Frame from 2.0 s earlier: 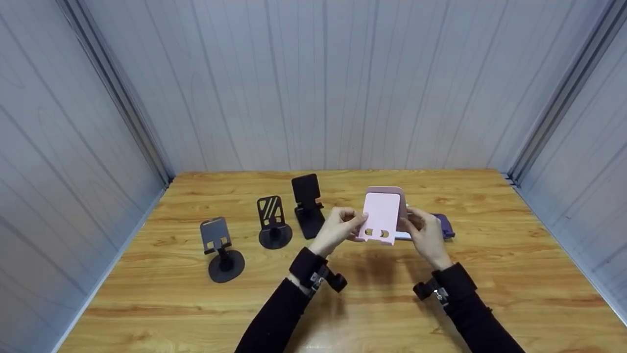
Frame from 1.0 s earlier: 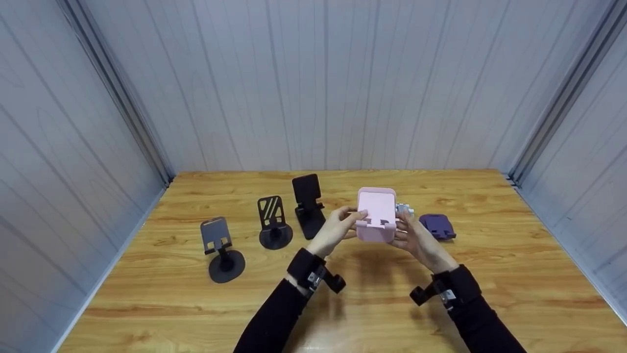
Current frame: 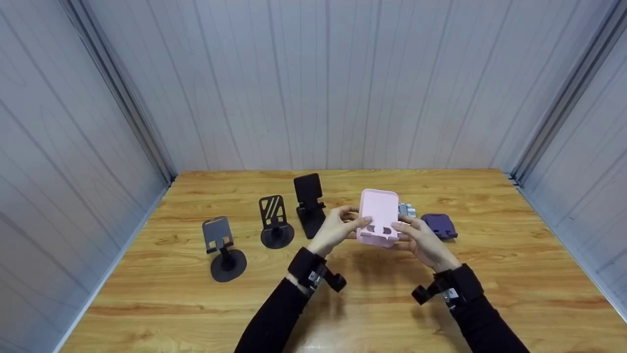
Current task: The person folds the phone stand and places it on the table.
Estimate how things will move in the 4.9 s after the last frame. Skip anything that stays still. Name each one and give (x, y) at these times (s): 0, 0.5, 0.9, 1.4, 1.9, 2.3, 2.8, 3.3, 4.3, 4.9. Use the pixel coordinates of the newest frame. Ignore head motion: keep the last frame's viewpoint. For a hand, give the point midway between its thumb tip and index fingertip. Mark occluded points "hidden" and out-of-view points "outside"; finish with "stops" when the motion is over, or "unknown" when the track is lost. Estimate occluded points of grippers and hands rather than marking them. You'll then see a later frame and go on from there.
right hand: (386, 220) (385, 221) (384, 221) (387, 221) (400, 217) (407, 210) (406, 208) (402, 214) (400, 218) (397, 220)

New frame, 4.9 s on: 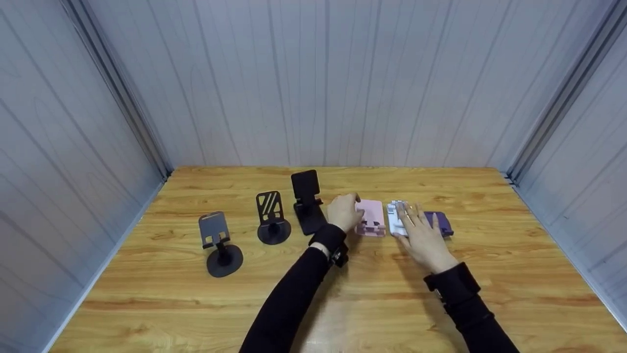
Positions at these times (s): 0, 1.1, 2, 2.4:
left hand: (358, 204) (348, 191) (308, 172) (302, 175)

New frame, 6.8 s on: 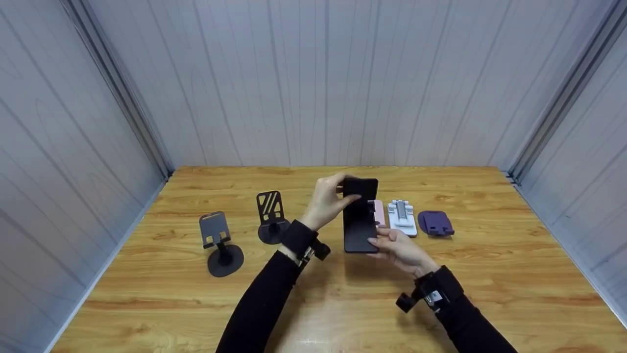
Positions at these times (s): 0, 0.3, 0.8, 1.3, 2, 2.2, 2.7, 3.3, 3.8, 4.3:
left hand: (356, 185) (359, 185) (365, 193) (365, 208) (343, 197) (348, 209) (351, 213) stops
right hand: (363, 235) (367, 231) (369, 230) (365, 230) (368, 228) (368, 227) (371, 224) (374, 220) (377, 224) (377, 225)

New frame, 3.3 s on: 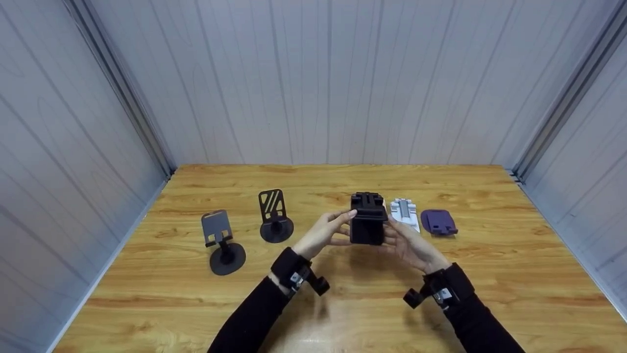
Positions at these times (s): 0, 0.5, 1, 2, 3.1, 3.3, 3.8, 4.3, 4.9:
black phone stand with rectangular base: (367, 219) (367, 219) (369, 218) (369, 215) (350, 194) (346, 197) (341, 209) stops
left hand: (352, 210) (352, 211) (353, 213) (352, 219) (334, 199) (330, 200) (328, 208) (327, 213) (331, 214)
right hand: (377, 219) (380, 223) (380, 224) (377, 223) (390, 214) (396, 211) unknown

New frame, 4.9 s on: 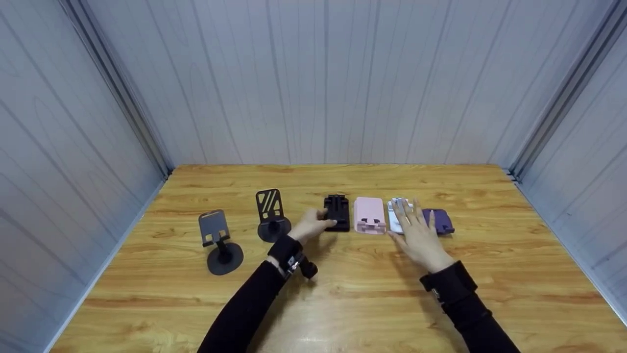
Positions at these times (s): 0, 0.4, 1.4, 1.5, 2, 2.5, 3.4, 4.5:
left hand: (328, 213) (345, 207) (334, 212) (330, 210) unknown

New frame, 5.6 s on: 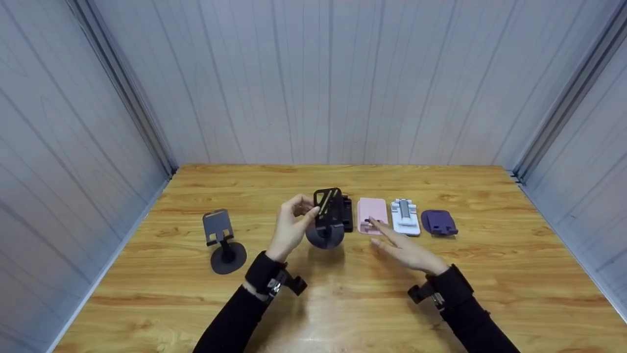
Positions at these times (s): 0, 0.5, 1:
black slotted phone stand with round base: (327, 219) (352, 218) (367, 222)
left hand: (314, 205) (340, 205) (355, 206)

